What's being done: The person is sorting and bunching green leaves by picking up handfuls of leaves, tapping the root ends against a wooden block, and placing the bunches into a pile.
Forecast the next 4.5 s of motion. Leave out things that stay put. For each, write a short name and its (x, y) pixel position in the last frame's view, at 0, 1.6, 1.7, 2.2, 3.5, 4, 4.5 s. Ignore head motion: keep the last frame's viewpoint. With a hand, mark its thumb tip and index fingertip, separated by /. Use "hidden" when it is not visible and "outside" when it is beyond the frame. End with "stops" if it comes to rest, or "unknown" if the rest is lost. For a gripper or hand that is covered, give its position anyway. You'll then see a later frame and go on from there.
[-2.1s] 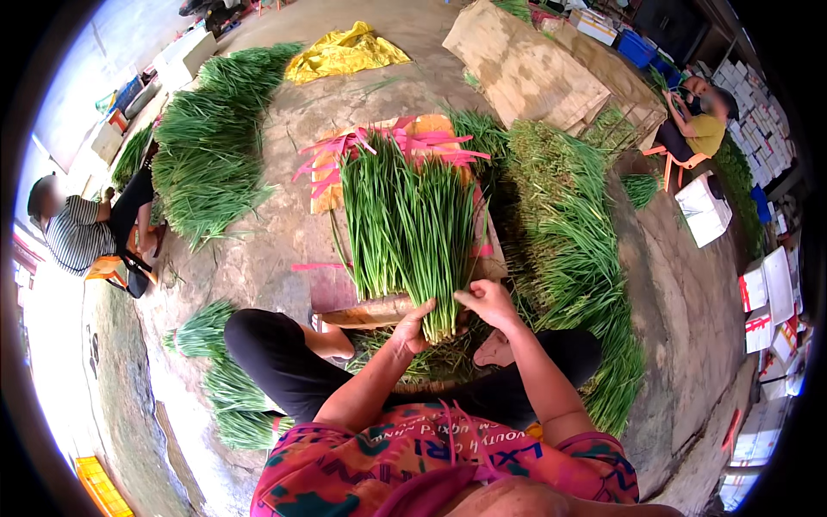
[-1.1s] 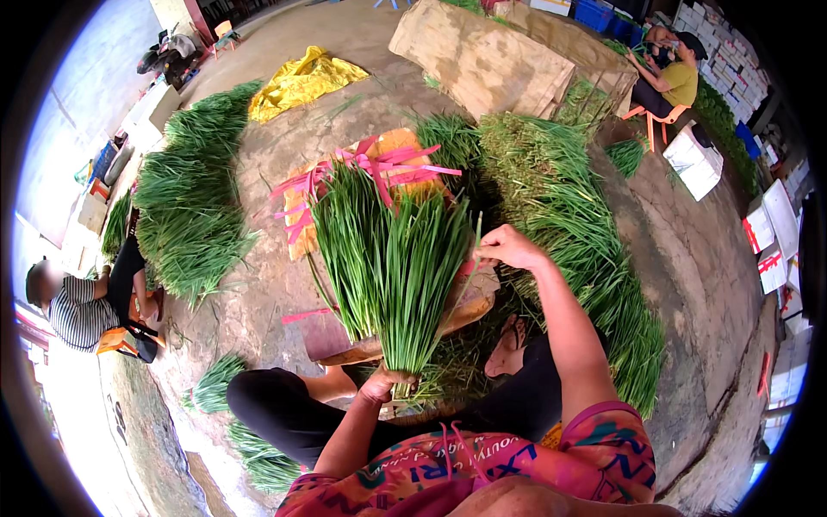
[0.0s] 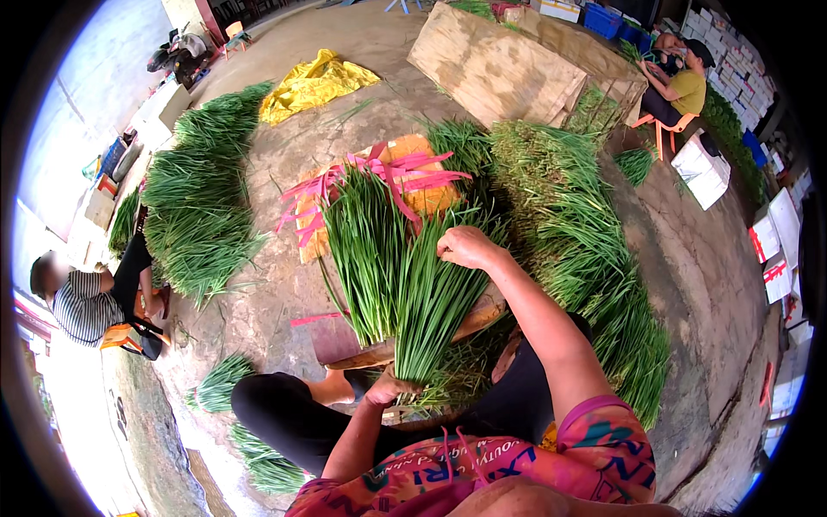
right hand: (444, 256)/(445, 255) (475, 244)/(478, 250) (493, 228)/(494, 228) (487, 307)/(487, 309) (477, 224)/(473, 219) (467, 229)/(467, 228) (467, 217)/(461, 208)

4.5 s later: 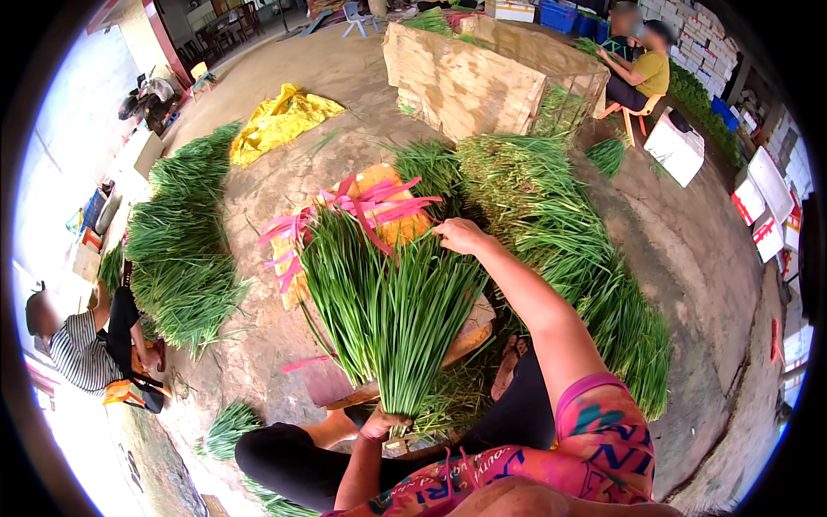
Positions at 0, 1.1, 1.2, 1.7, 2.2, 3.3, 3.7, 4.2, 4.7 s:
bunch of long green leaves: (417, 323) (503, 261) (505, 290) (433, 283) (425, 300) (423, 302) (421, 306) stops
left hand: (409, 424)/(411, 406) (456, 355)/(438, 298) (464, 367)/(441, 306) (434, 379)/(451, 346) (444, 368)/(456, 356) (460, 368)/(468, 361) (452, 359)/(461, 355) (435, 352)/(457, 353) (433, 353)/(458, 350)
right hand: (443, 242)/(436, 233) (482, 387)/(440, 360) (509, 329)/(465, 314) (448, 308)/(414, 299) (451, 327)/(454, 319) (471, 357)/(474, 358) (481, 381)/(481, 381) (455, 387)/(460, 380) (462, 380)/(465, 373)

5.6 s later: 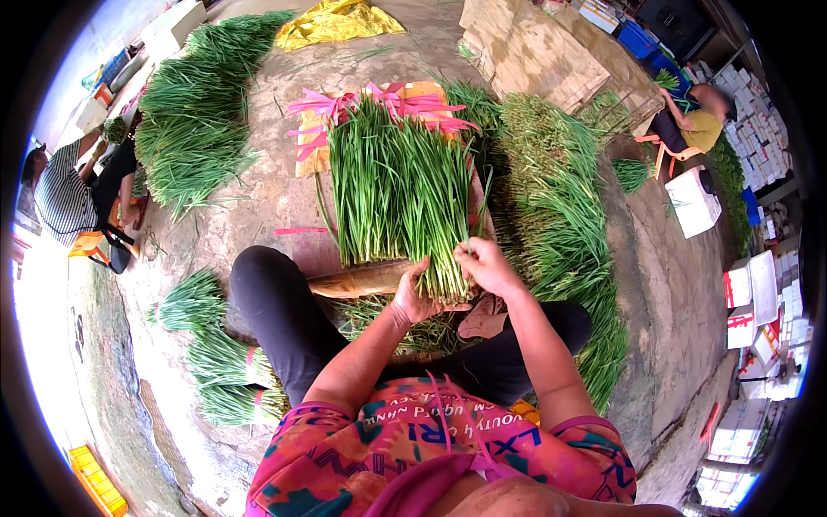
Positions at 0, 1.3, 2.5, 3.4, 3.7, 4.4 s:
bunch of long green leaves: (435, 213) (437, 214) (434, 209) (435, 205) (436, 203) (494, 153)
left hand: (426, 255)/(460, 261) (429, 257)/(461, 264) (435, 278)/(456, 280) (438, 294)/(444, 292) (436, 288)/(441, 290) (469, 253)/(464, 210)
right hand: (455, 252)/(456, 256) (483, 271)/(479, 274) (445, 268)/(457, 276) (450, 195)/(452, 193) (462, 193)/(462, 194) (474, 266)/(475, 241)

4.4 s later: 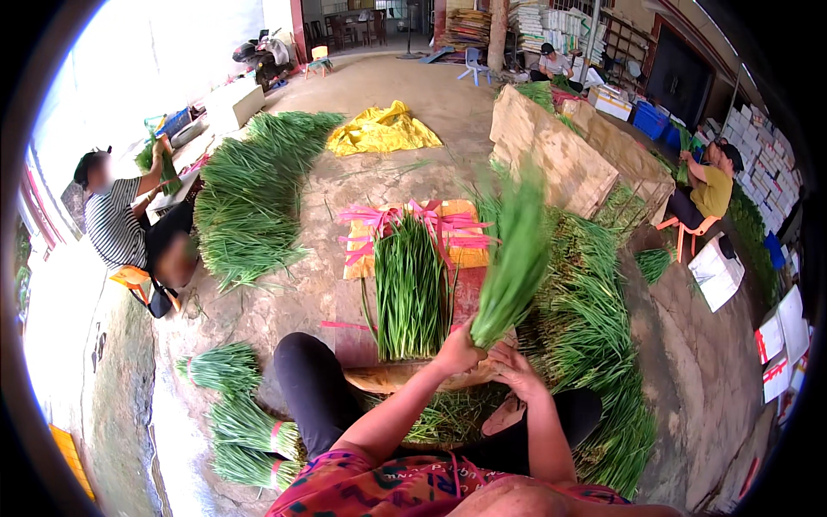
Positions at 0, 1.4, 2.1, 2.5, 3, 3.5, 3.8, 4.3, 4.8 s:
bunch of long green leaves: (512, 265) (468, 318) (467, 317) (467, 318) (464, 312) (462, 319) (460, 320) (462, 325) (470, 325)
left hand: (490, 352)/(487, 316) (461, 357)/(487, 362) (469, 364)/(485, 366) (469, 364)/(483, 365) (474, 378)/(479, 376) (466, 389)/(472, 387) (460, 393)/(469, 394) (451, 402)/(456, 401) (452, 405)/(455, 399)
right hand: (495, 364)/(497, 344) (487, 349)/(503, 334) (492, 383)/(490, 367) (489, 378)/(492, 375) (489, 412)/(490, 418) (470, 341)/(493, 314) (475, 333)/(482, 306) (485, 268)/(485, 267) (459, 269)/(465, 278)

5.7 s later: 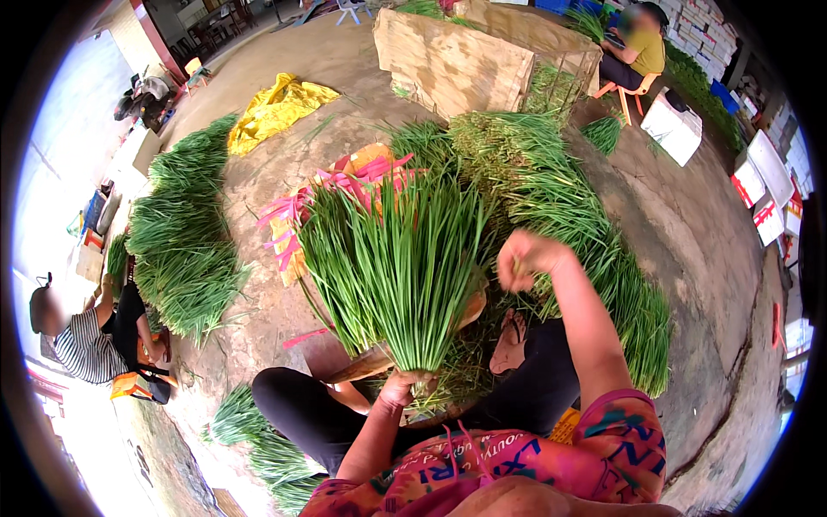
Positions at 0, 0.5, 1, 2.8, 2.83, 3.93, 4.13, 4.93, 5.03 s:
bunch of long green leaves: (419, 278) (432, 289) (445, 301) (408, 313) (409, 313) (401, 306) (383, 313) (371, 305) (372, 303)
left hand: (428, 376)/(434, 368) (431, 390)/(435, 381) (425, 408)/(432, 393) (394, 422)/(405, 416) (395, 422)/(405, 416) (396, 416)/(407, 413) (379, 427)/(392, 424) (370, 420)/(388, 405) (371, 418)/(388, 410)
right hand: (510, 277)/(504, 280) (503, 206)/(499, 203) (517, 210)/(512, 210) (498, 232)/(498, 236) (503, 226)/(502, 229) (531, 229)/(530, 230) (529, 217)/(527, 224) (467, 232)/(459, 239) (470, 233)/(463, 238)

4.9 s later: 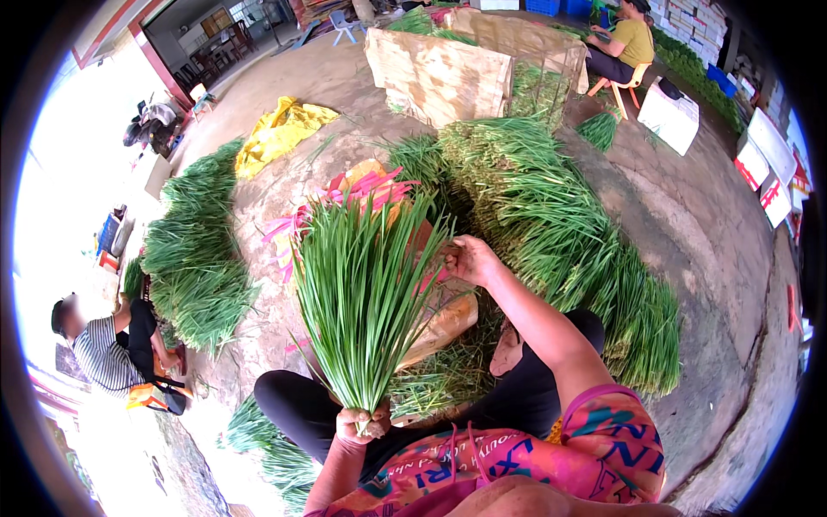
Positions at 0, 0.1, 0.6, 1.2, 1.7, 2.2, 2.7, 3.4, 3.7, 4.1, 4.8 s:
bunch of long green leaves: (362, 308) (362, 305) (375, 304) (366, 314) (401, 331) (416, 336) (411, 331) (422, 334) (428, 323) (458, 267) (408, 189)
left hand: (360, 415)/(378, 402) (360, 413)/(378, 407) (377, 410)/(390, 407) (367, 424)/(378, 414) (390, 429)/(395, 418) (397, 430)/(398, 421) (402, 427)/(402, 416) (410, 420)/(409, 413) (415, 413)/(417, 402) (443, 352)/(441, 316) (444, 304)/(395, 259)
right hand: (455, 236)/(447, 243) (457, 237)/(450, 242) (460, 240)/(459, 237) (505, 278)/(512, 268) (457, 227)/(454, 224) (456, 242)/(459, 245) (504, 216)/(503, 217) (449, 250)/(454, 258) (499, 226)/(505, 238) (503, 319)/(501, 312) (397, 250)/(406, 230)

